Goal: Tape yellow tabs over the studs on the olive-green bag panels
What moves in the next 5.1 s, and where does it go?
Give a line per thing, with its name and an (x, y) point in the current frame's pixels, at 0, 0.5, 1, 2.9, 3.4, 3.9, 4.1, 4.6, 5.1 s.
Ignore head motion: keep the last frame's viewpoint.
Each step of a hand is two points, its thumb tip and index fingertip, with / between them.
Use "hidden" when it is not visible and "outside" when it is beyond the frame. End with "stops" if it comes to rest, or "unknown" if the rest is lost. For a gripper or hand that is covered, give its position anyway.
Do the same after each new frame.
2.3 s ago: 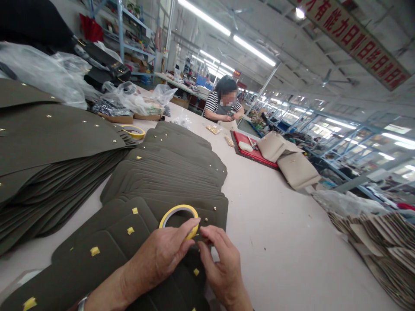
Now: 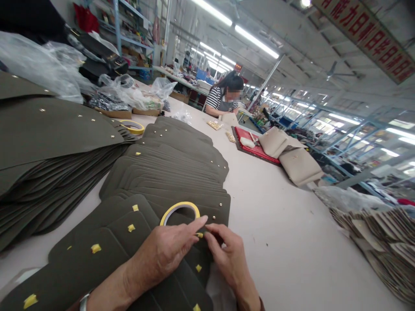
yellow tape roll: (180, 220) (184, 221) (185, 223) (191, 218) (189, 217) (186, 216) (185, 217) (182, 213) (181, 213)
left hand: (192, 238)/(203, 222) (193, 244)/(202, 236) (196, 242)/(198, 248) (196, 238)/(209, 219) unknown
right hand: (207, 236)/(202, 234) (206, 241)/(199, 248) (213, 235)/(213, 239) (222, 241)/(215, 235) (198, 246)/(194, 244) (202, 240)/(201, 244) (204, 236)/(204, 242) (216, 226)/(214, 230) (215, 224)/(215, 219)

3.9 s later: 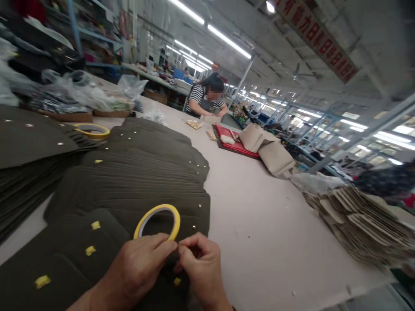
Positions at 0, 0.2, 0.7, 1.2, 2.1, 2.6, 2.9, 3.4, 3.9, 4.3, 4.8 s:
yellow tape roll: (157, 225) (156, 226) (157, 221) (156, 222) (158, 228) (160, 230) (159, 228) (159, 220) (161, 223) (160, 223) (167, 226)
left hand: (163, 249)/(172, 251) (168, 252)/(174, 262) (168, 245)/(172, 247) (168, 245)/(171, 248) (169, 247)/(181, 241) (171, 249)/(181, 239) (171, 250)/(172, 260) (172, 242)/(173, 246) (173, 243)/(175, 249) (172, 243)/(175, 249) (174, 250)/(182, 253)
right hand: (178, 247)/(177, 252) (179, 243)/(180, 249) (195, 230)/(194, 233) (194, 226)/(194, 221) (191, 246)/(189, 250) (186, 248)/(176, 254) (185, 249)/(180, 256) (202, 231)/(202, 234) (199, 234)/(197, 240) (204, 238)/(203, 244) (197, 243)/(197, 255)

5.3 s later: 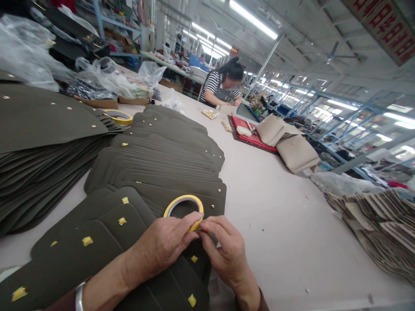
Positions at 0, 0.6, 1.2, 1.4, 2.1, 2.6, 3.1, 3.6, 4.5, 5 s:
yellow tape roll: (184, 213) (186, 218) (177, 204) (177, 204) (181, 204) (182, 213) (183, 213) (178, 203) (179, 204) (182, 209)
left hand: (194, 233)/(202, 217) (194, 239)/(195, 249) (185, 228)/(188, 231) (185, 227)/(188, 230) (190, 226)/(195, 229) (193, 231)/(202, 216) (193, 235)/(195, 243) (188, 224)/(191, 227) (192, 222)/(192, 230) (192, 229)/(205, 217)
right hand: (206, 233)/(198, 231) (207, 222)/(206, 227) (213, 215)/(211, 220) (213, 214)/(210, 216) (211, 220)/(208, 226) (204, 230)/(195, 231) (205, 227)/(203, 232) (221, 217)/(219, 222) (218, 215)/(214, 217) (215, 224)/(210, 220)

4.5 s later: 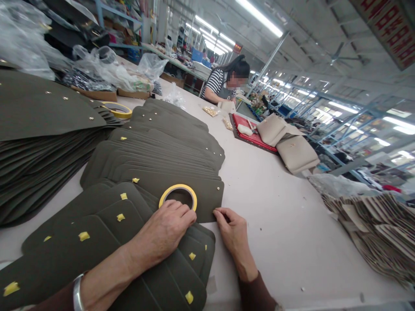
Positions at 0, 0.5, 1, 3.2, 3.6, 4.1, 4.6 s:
left hand: (190, 220)/(191, 228) (190, 227)/(205, 215) (191, 226)/(194, 231) unknown
right hand: (217, 213)/(213, 215) (214, 223)/(209, 218) (203, 230)/(196, 232) unknown

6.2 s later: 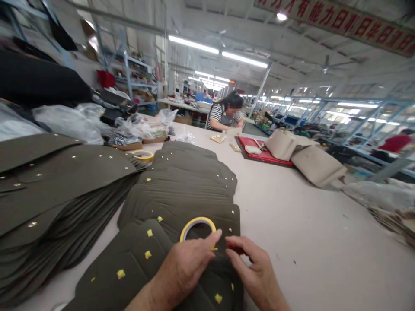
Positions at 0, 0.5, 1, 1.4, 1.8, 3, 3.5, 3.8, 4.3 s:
yellow tape roll: (198, 235) (199, 240) (198, 234) (193, 231) (197, 227) (197, 228) (195, 232) (189, 224) (171, 222)
stack of olive-green panels with yellow tabs: (139, 272) (139, 272) (139, 272) (139, 272) (139, 272) (139, 272) (139, 272) (128, 274) (123, 286)
left hand: (211, 260)/(220, 240) (211, 259)/(215, 255) (211, 250)/(212, 255) (204, 251)/(208, 255) (205, 247)/(213, 251) (205, 250)/(212, 254) (203, 251)/(210, 254) (198, 243)/(206, 245) (185, 241)/(192, 236)

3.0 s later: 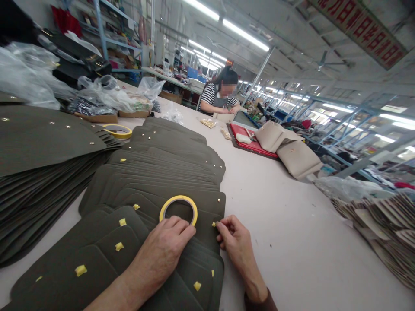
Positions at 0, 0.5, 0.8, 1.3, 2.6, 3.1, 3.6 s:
yellow tape roll: (178, 213) (176, 216) (169, 210) (146, 209) (116, 202) (109, 197) (105, 197)
stack of olive-green panels with yellow tabs: (110, 262) (110, 262) (90, 270) (91, 281) hidden hidden (301, 268)
left hand: (185, 235)/(192, 238) (183, 236)/(190, 238) (178, 231)/(186, 232) (161, 231)/(170, 226) (137, 220)/(142, 217) (134, 214)/(139, 212) (129, 214)/(132, 208)
right hand: (217, 223)/(218, 226) (215, 220)/(214, 223) (199, 219)/(197, 211) (182, 222)/(185, 228) unknown

